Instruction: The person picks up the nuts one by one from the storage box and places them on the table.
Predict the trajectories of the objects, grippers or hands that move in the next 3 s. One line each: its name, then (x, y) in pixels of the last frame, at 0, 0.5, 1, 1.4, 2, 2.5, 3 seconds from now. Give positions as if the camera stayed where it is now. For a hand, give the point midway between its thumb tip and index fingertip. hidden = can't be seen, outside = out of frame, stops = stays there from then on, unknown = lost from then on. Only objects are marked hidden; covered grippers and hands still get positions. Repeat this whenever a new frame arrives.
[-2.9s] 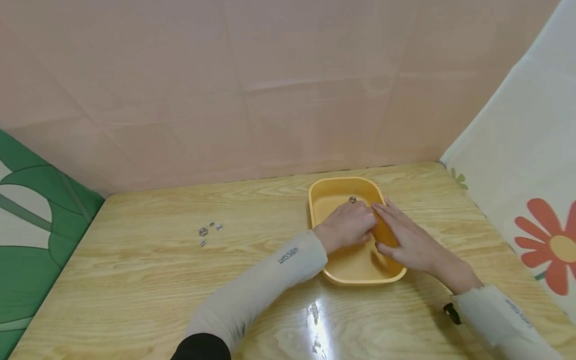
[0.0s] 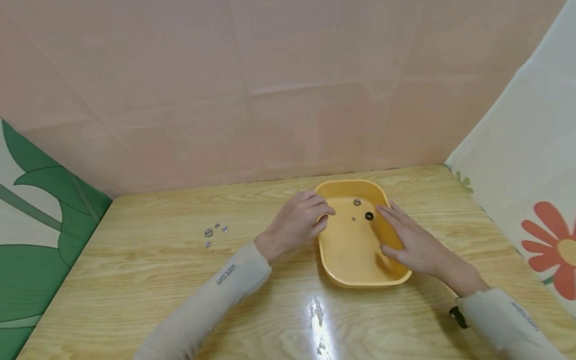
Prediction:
left hand: (341, 216) (328, 214) (313, 216) (306, 217) (286, 217) (273, 219) (258, 216)

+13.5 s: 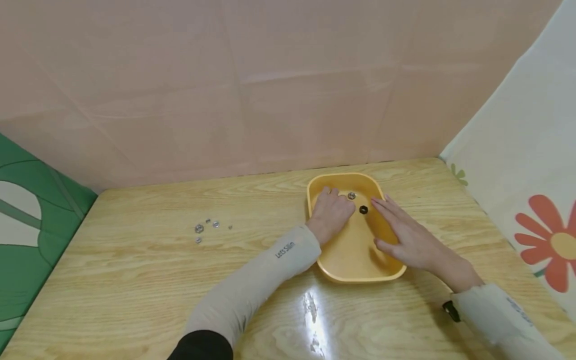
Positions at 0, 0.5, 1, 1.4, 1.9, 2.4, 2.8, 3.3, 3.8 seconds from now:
left hand: (355, 214) (357, 209) (359, 215) (360, 215) (365, 217) (362, 218) (355, 214) (349, 209) (344, 204)

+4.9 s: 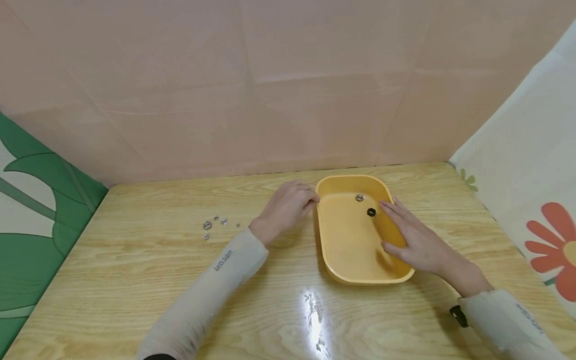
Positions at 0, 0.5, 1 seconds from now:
left hand: (327, 202) (317, 201) (304, 204)

